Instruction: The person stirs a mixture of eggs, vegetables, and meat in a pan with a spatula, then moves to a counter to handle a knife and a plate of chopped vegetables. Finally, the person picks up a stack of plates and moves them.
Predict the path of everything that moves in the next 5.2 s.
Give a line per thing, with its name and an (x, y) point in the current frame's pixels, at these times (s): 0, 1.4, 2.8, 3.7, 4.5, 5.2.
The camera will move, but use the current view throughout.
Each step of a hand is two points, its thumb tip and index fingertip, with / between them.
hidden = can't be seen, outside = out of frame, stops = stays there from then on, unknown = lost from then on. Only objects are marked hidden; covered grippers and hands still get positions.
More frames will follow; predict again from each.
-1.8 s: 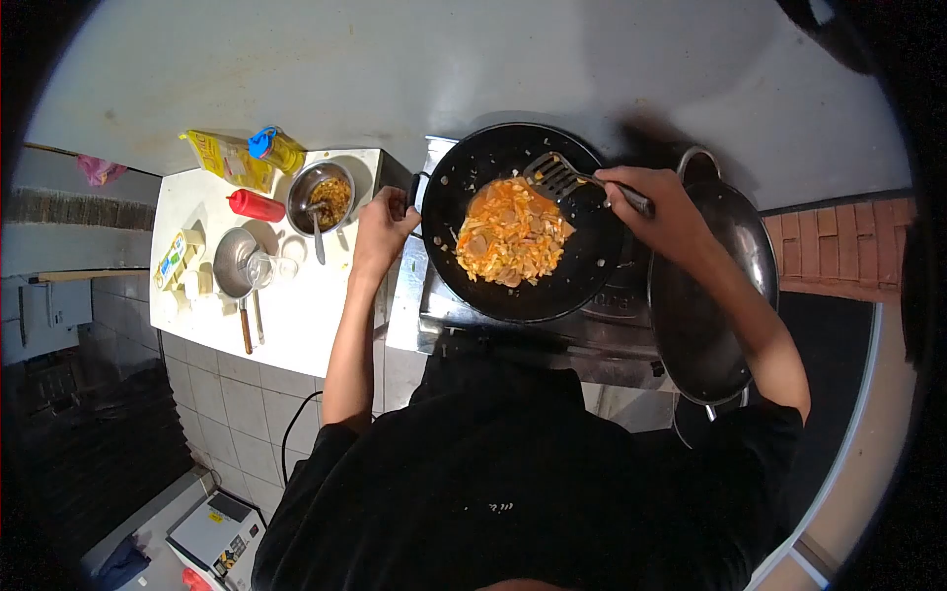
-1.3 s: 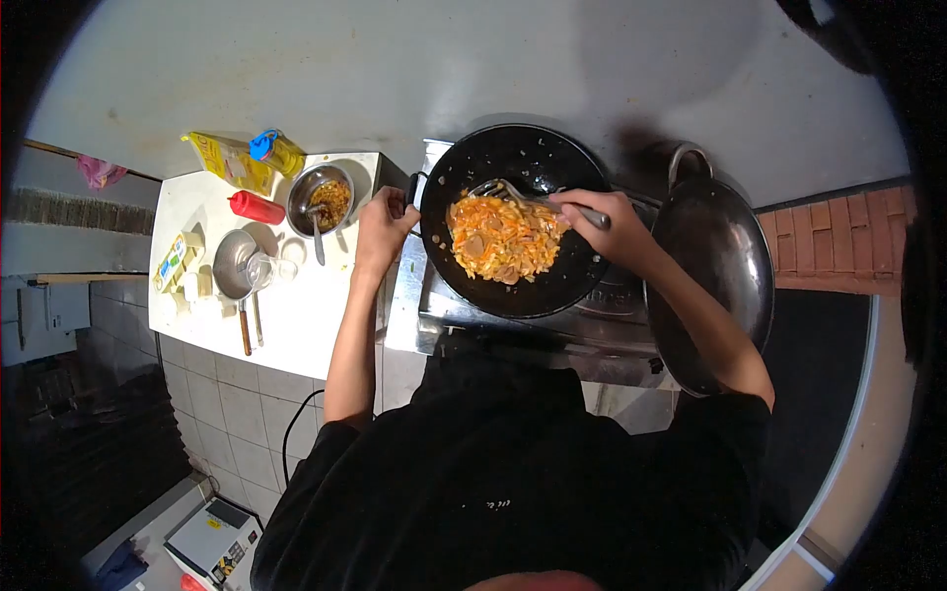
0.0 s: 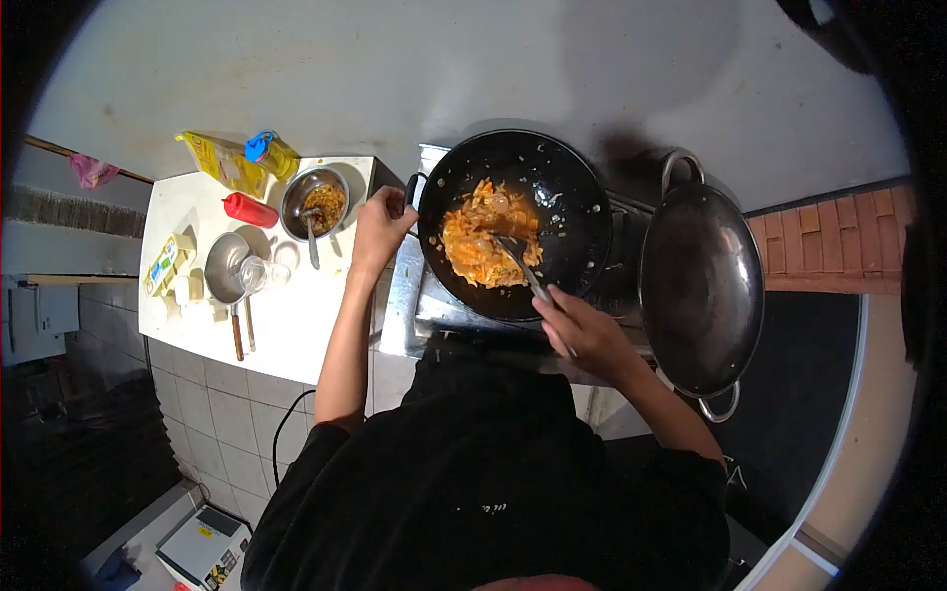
slotted metal spatula: (528, 272) (518, 277) (551, 265) (537, 227) (587, 238) (532, 250)
orange egg, vegetable and meat mixture: (490, 235) (487, 219) (518, 226) (482, 226) (491, 228) (479, 226)
right hand: (546, 330)/(538, 300) (536, 347)/(532, 314) (566, 307)/(562, 283) (564, 230)/(551, 229) (596, 237)/(597, 236) (544, 273)/(540, 263)

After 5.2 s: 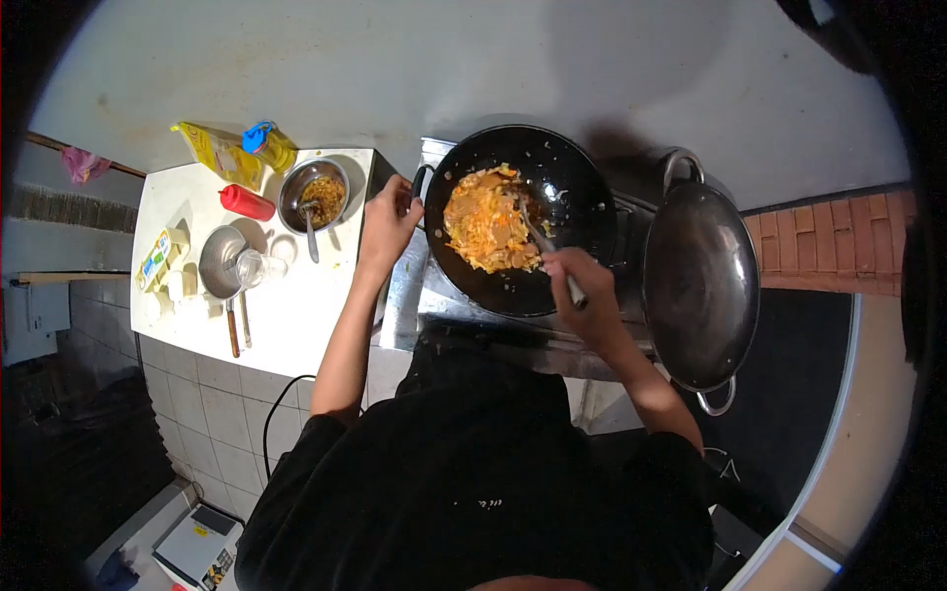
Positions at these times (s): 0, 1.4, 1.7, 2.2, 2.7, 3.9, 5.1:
slotted metal spatula: (545, 245) (535, 217) (590, 180) (535, 263) (543, 251) (537, 230) (529, 288)
orange egg, vegetable and meat mixture: (491, 220) (507, 227) (511, 223) (505, 239) (508, 222) (488, 223) (511, 214)
right hand: (557, 268)/(553, 258) (567, 247)/(548, 228) (612, 186)/(610, 176) (564, 309)/(555, 281) (563, 307)/(559, 279) (559, 254)/(551, 241) (549, 350)/(543, 329)

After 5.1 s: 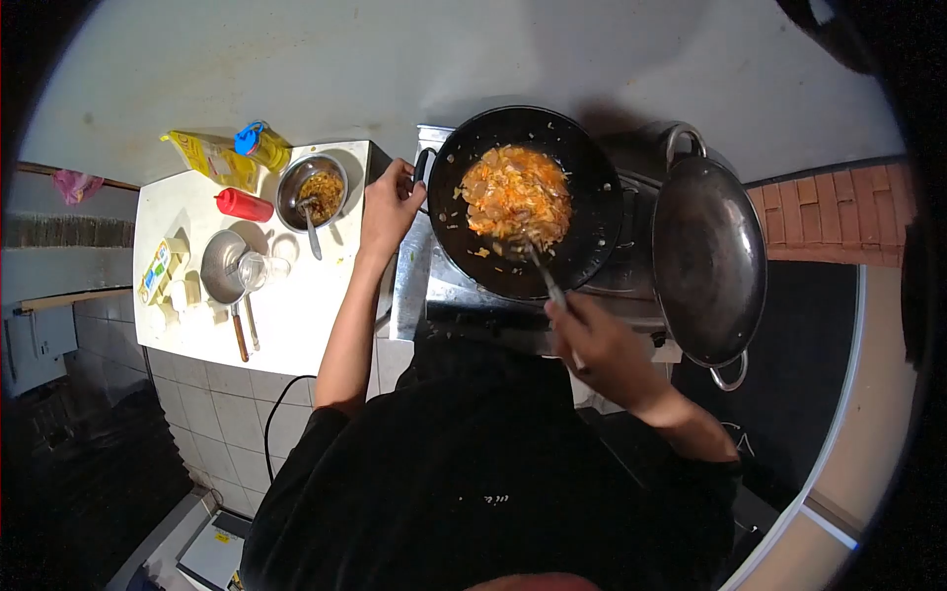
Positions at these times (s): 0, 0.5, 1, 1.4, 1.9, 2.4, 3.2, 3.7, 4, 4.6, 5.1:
slotted metal spatula: (540, 270) (541, 279) (519, 291) (538, 269) (541, 289) (552, 291) stops
left hand: (421, 185)/(410, 177) (421, 185)/(409, 178) (412, 196)/(398, 198) (469, 325)/(460, 319) (505, 331)/(482, 328) (531, 378)/(504, 366) (394, 473)/(428, 448) (429, 548)/(442, 536) (432, 588)/(440, 583) outside outside
right hand: (564, 333)/(558, 312) (556, 342)/(545, 313) (530, 350)/(523, 328) (562, 337)/(544, 315) (573, 365)/(564, 341) (593, 408)/(600, 389) (389, 487)/(409, 475) (435, 568)/(449, 565) outside outside outside

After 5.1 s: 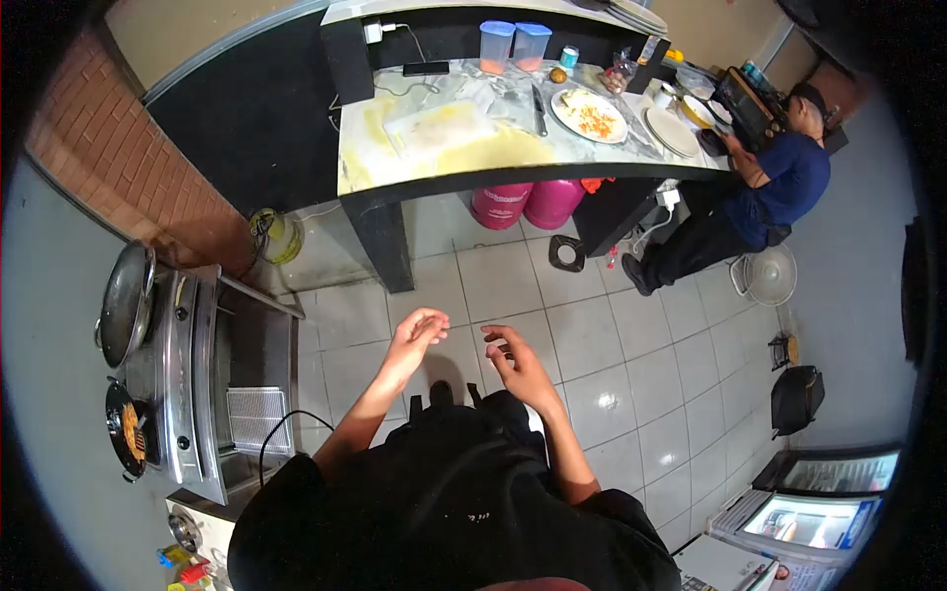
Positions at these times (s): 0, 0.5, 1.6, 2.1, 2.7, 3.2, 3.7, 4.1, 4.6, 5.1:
left hand: (440, 321)/(446, 321) (489, 231)/(489, 222) (462, 258)/(472, 264) (475, 261)/(478, 272) (485, 229)/(489, 250) (483, 207)/(496, 219) (516, 193)/(519, 199) (511, 165)/(518, 175) (501, 96)/(503, 102) (509, 91)/(510, 93)
right hand: (490, 353)/(485, 335) (521, 225)/(511, 214) (498, 264)/(484, 250) (504, 266)/(493, 255) (523, 243)/(514, 232) (525, 228)/(514, 220) (552, 207)/(542, 199) (556, 179)/(547, 172) (522, 106)/(518, 102) (521, 94)/(524, 94)

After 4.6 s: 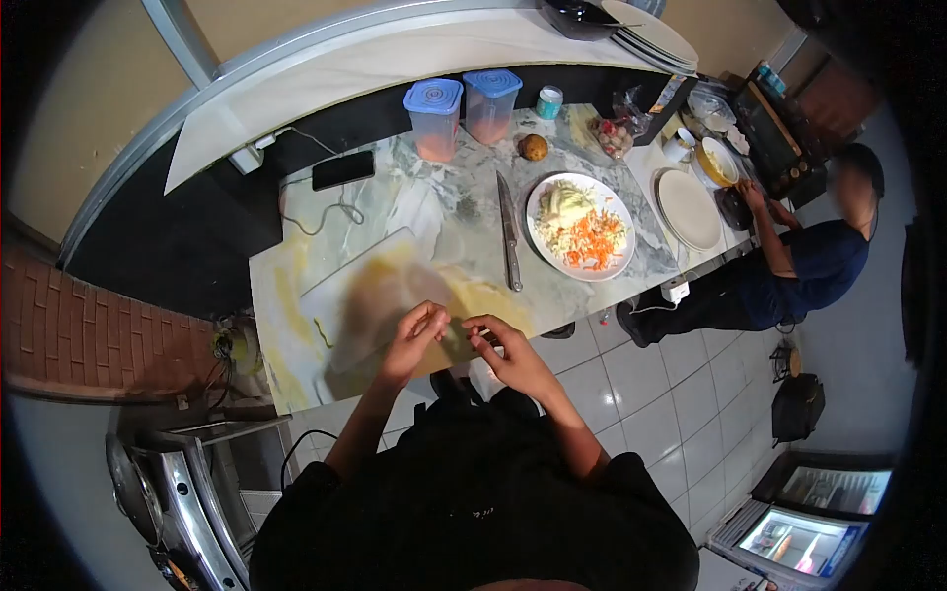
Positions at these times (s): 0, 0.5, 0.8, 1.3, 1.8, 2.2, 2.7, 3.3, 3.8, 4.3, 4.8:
left hand: (440, 314)/(445, 321) (454, 285)/(457, 281) (466, 269)/(472, 268) (475, 268)/(481, 269) (464, 262)/(469, 273) (449, 269)/(452, 273) (450, 248)/(460, 257) (378, 471)/(405, 468) (325, 545)/(312, 538) (380, 476)/(383, 476) (503, 354)/(506, 352)
right hand: (475, 341)/(468, 327) (474, 305)/(479, 298) (497, 302)/(501, 297) (510, 297)/(513, 291) (506, 284)/(504, 278) (491, 262)/(487, 255) (532, 168)/(520, 169) (397, 448)/(397, 450) (334, 540)/(334, 541) (424, 471)/(417, 471) (560, 337)/(550, 338)

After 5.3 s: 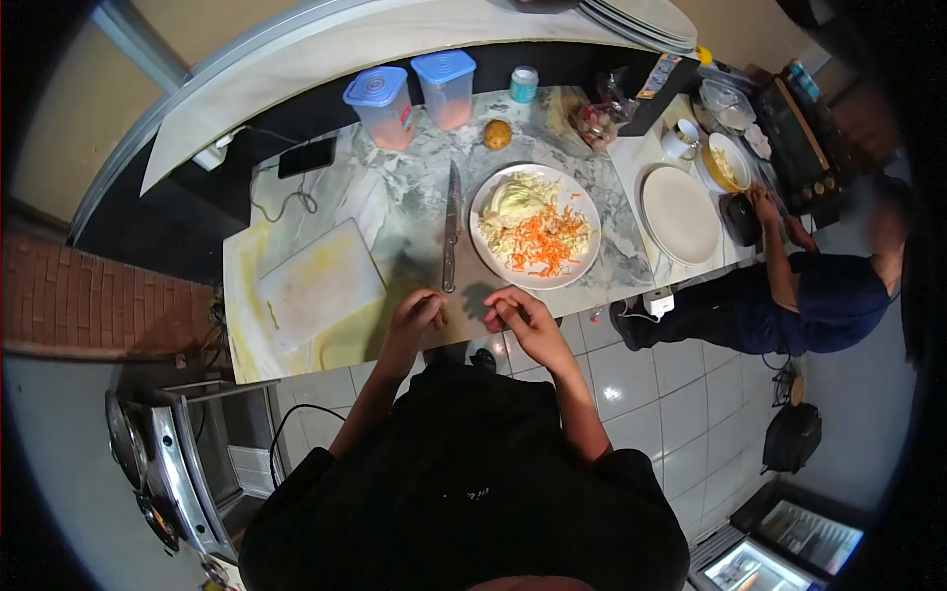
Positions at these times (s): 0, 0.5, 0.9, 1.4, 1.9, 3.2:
left hand: (438, 303)/(447, 307) (441, 271)/(448, 273) (426, 276)/(433, 279) (403, 270)/(411, 278) (412, 235)/(419, 241) (461, 168)/(465, 177)
right hand: (500, 304)/(488, 305) (496, 278)/(484, 281) (491, 282)/(478, 280) (459, 273)/(449, 273) (518, 214)/(505, 215) (712, 108)/(714, 114)

